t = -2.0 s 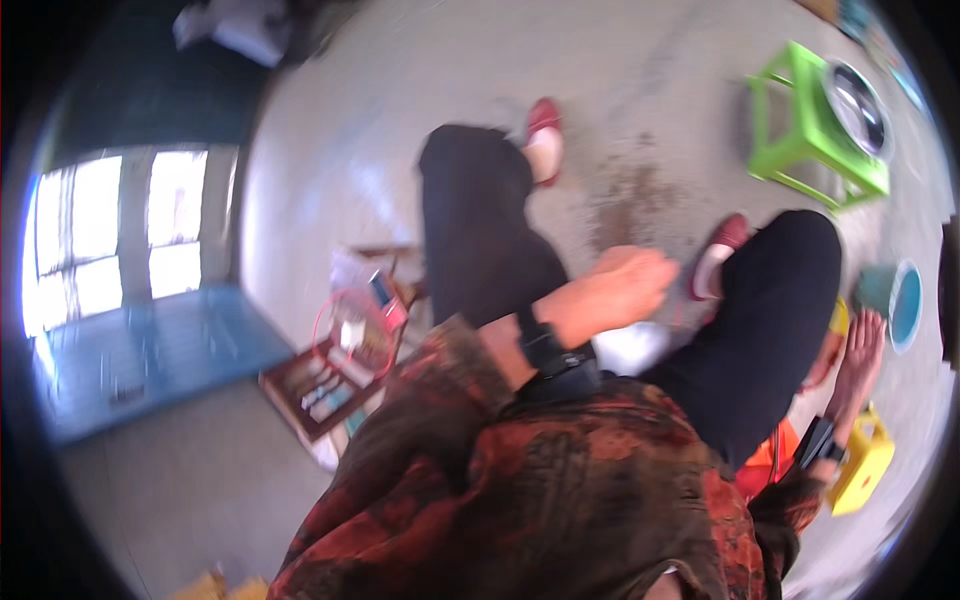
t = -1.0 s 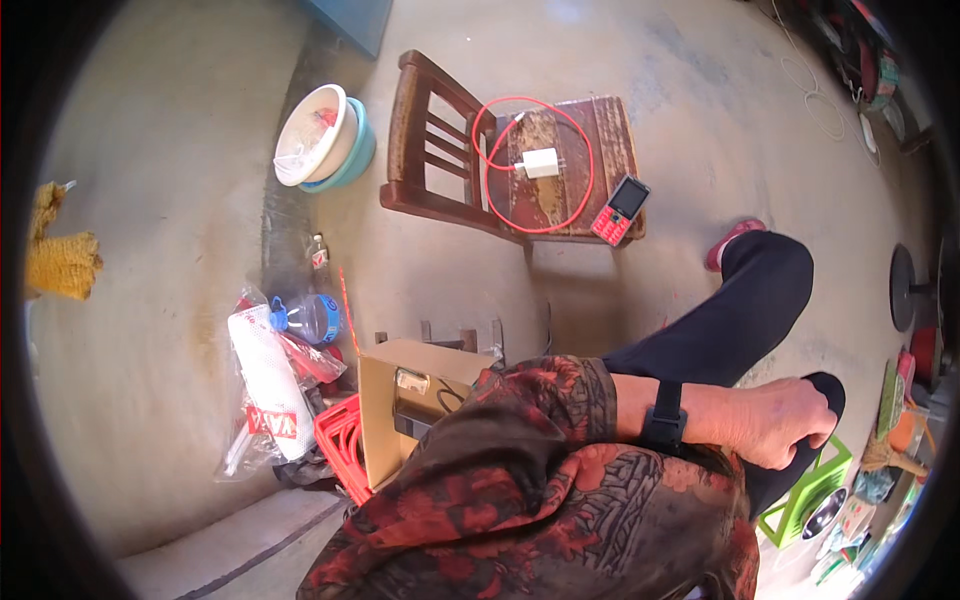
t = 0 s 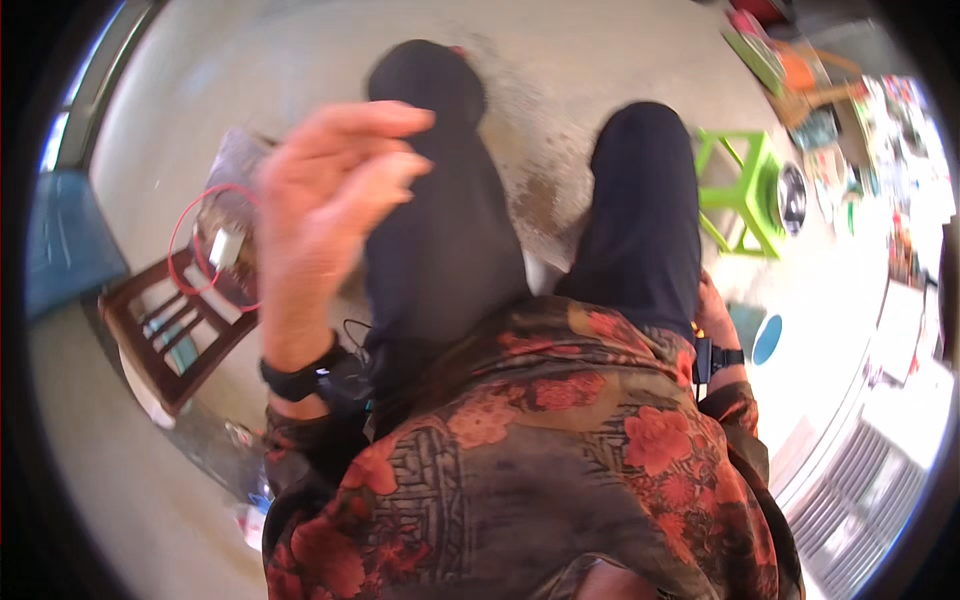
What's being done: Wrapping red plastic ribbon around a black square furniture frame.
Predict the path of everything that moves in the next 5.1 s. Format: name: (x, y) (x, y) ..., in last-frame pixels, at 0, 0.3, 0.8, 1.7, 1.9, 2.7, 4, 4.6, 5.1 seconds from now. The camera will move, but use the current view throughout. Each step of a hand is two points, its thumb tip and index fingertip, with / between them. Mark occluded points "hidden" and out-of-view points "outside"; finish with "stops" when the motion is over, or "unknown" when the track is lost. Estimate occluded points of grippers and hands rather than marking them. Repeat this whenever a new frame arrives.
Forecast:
white paper tissue: hidden hidden hidden (500, 473) (500, 473) (500, 473) (500, 473) (500, 473) (478, 457)
left hand: (409, 162)/(417, 127) (439, 134)/(450, 110) (530, 142)/(542, 119) (715, 283)/(719, 282) (694, 279)/(695, 277) (635, 264)/(630, 255) (692, 309)/(700, 308) (679, 303)/(680, 301) (683, 290)/(682, 282)
right hand: (682, 292)/(679, 267) (702, 307)/(694, 300) (683, 336)/(677, 329) (528, 420)/(524, 415) (555, 414)/(550, 411) (491, 414)/(483, 404) (572, 480)/(563, 471) (488, 491)/(486, 486) (468, 445)/(472, 444)

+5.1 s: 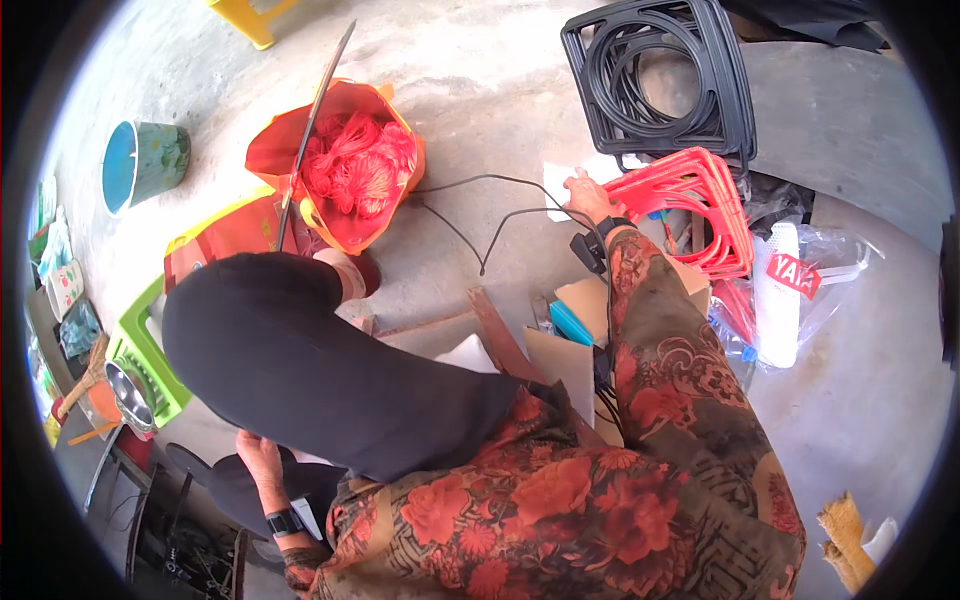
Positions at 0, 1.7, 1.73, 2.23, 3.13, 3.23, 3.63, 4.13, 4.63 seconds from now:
white paper tissue: (574, 183) (246, 506) (246, 515) (261, 519) (226, 517) (245, 538) hidden outside (572, 558)
left hand: (267, 418)/(266, 416) (237, 447)/(242, 409) (234, 448)/(239, 411) (240, 514)/(271, 444) (233, 456)/(233, 404) (224, 470)/(219, 424) outside unknown
right hand: (571, 202)/(567, 189) (335, 516)/(279, 485) (341, 509)/(284, 495) (237, 381)/(235, 378) (276, 458)/(232, 447) (287, 481)/(236, 471) (284, 397)/(255, 372) (282, 396)/(262, 375) (286, 419)/(265, 399)

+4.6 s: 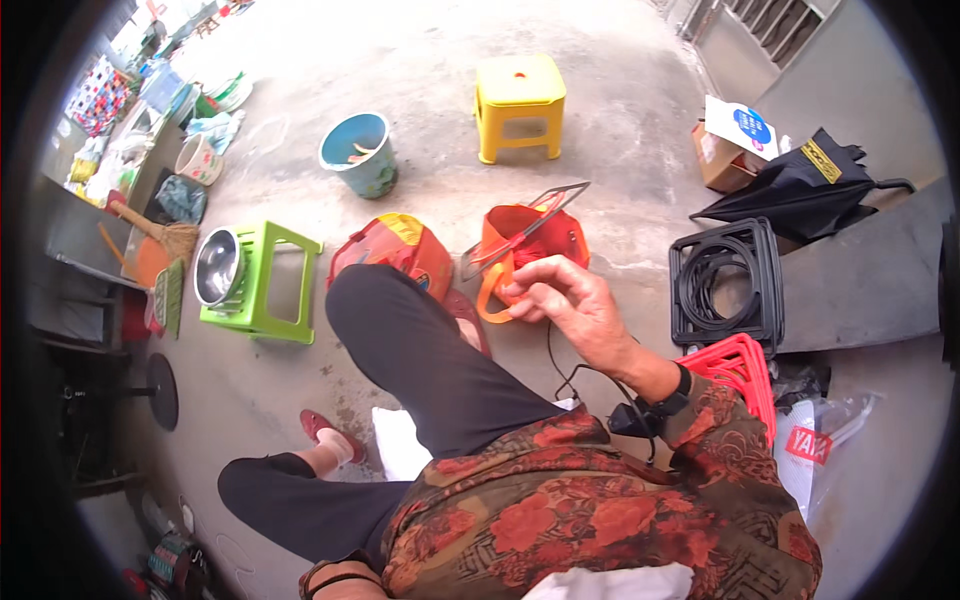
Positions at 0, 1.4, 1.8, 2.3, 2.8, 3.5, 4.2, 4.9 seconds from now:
white paper tissue: (612, 585) (503, 336) (531, 329) (659, 327) (609, 331) stops
teal striped work glove: hidden hidden hidden hidden hidden (345, 286) (398, 291) (261, 277)
left hand: outside (497, 366)/(503, 343) (498, 348)/(492, 322) (354, 294)/(354, 275) (243, 462)/(223, 325) (315, 327)/(319, 325) (399, 313)/(393, 307) (265, 313)/(257, 295)
right hand: (533, 288)/(518, 278) (515, 331)/(486, 324) (556, 322)/(541, 307) (656, 328)/(666, 313) (599, 284)/(600, 270) (511, 321)/(506, 311) (545, 340)/(541, 334) (491, 332)/(476, 317)

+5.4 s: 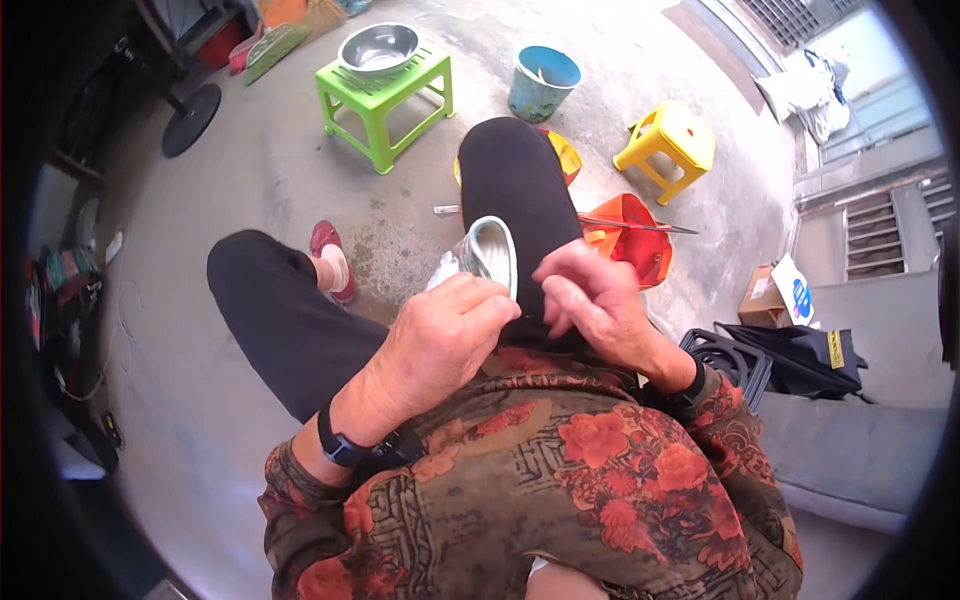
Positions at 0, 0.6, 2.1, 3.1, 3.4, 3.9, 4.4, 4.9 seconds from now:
teal striped work glove: (487, 255) (494, 228) (471, 224) (509, 175) (515, 161) (516, 172) (498, 184) (511, 181)
left hand: (495, 321)/(511, 305) (533, 299)/(529, 279) (486, 264)/(482, 265) (519, 262)/(510, 258) (503, 224)/(487, 228) (546, 294)/(525, 300) (509, 244)/(479, 243) (531, 248)/(521, 257)
right hand: (551, 282)/(539, 273) (522, 252)/(507, 256) (470, 235)/(437, 229) (454, 228)/(444, 200) (529, 106)/(443, 117) (533, 105)/(458, 101) (442, 186)/(445, 153) (463, 184)/(464, 157)

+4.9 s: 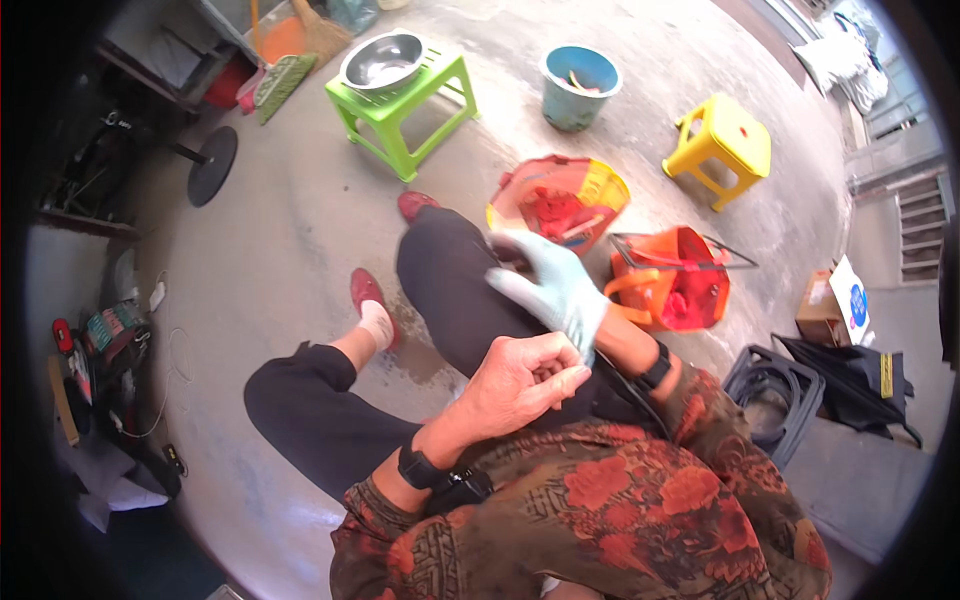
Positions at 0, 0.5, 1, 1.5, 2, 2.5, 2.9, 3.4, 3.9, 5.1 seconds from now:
green plastic stool: (402, 103) (402, 103) (402, 103) (432, 99) (459, 98) (488, 124) stops
stainless steel bowl: (382, 63) (382, 63) (382, 63) (417, 61) (453, 56) (494, 84) stops
black square frame with red-wrapped ring: (682, 255) (682, 255) (682, 255) (682, 255) (682, 255) (682, 255) (682, 255) (703, 242) (473, 339) (351, 431)
left hand: (574, 368)/(564, 377) (317, 224)/(328, 229) (363, 116)/(374, 124) (411, 110)/(419, 114) (453, 103)/(459, 110) (485, 130)/(491, 135) (402, 177)/(412, 189) (321, 273)/(335, 263) (288, 488)/(283, 443) (397, 417)/(413, 409)
right hand: (499, 280)/(499, 238) (620, 344)/(607, 349) (624, 370)/(616, 378) (619, 378)/(613, 384) (616, 396)/(613, 401) (670, 326)/(666, 336) (712, 288)/(698, 306) (729, 279)/(720, 267) (574, 437)/(541, 392) (594, 228)/(587, 218)

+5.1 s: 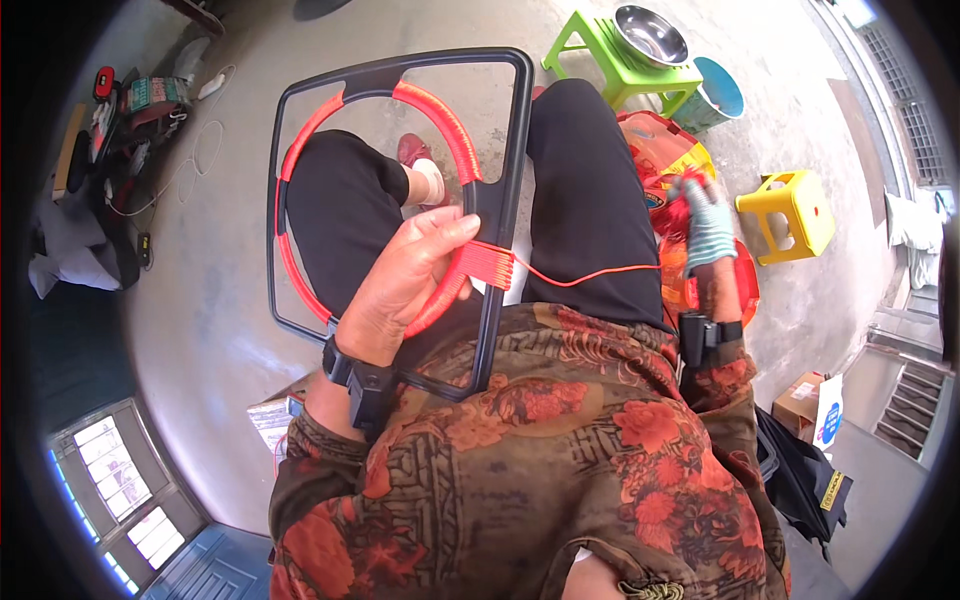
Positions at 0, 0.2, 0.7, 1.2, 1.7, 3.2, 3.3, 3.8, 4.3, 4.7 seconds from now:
black square frame with red-wrapped ring: (393, 217) (397, 205) (392, 212) (386, 211) (391, 208) (379, 225) (373, 223) (382, 220) stops
bundle of red plastic ribbon: (682, 207) (713, 197) (550, 295) (423, 185) (496, 198) (592, 237) (624, 230) (681, 142) (430, 176) (402, 197)
left hand: (465, 213)/(483, 216) (476, 206)/(482, 218) (449, 183)/(463, 188) (407, 196)/(412, 189) (424, 208)/(426, 199) (452, 214)/(451, 228) (441, 212)/(443, 224) (411, 187)/(453, 188) (436, 206)/(440, 187) (435, 203)/(447, 195)
right hand: (687, 180)/(682, 173) (756, 167)/(739, 158) (519, 283)/(510, 248) (554, 134)/(547, 117) (505, 202)/(516, 175) (590, 186)/(587, 212) (645, 169)/(626, 190) (680, 134)/(685, 111) (522, 199)/(518, 188) (577, 133)/(583, 116)

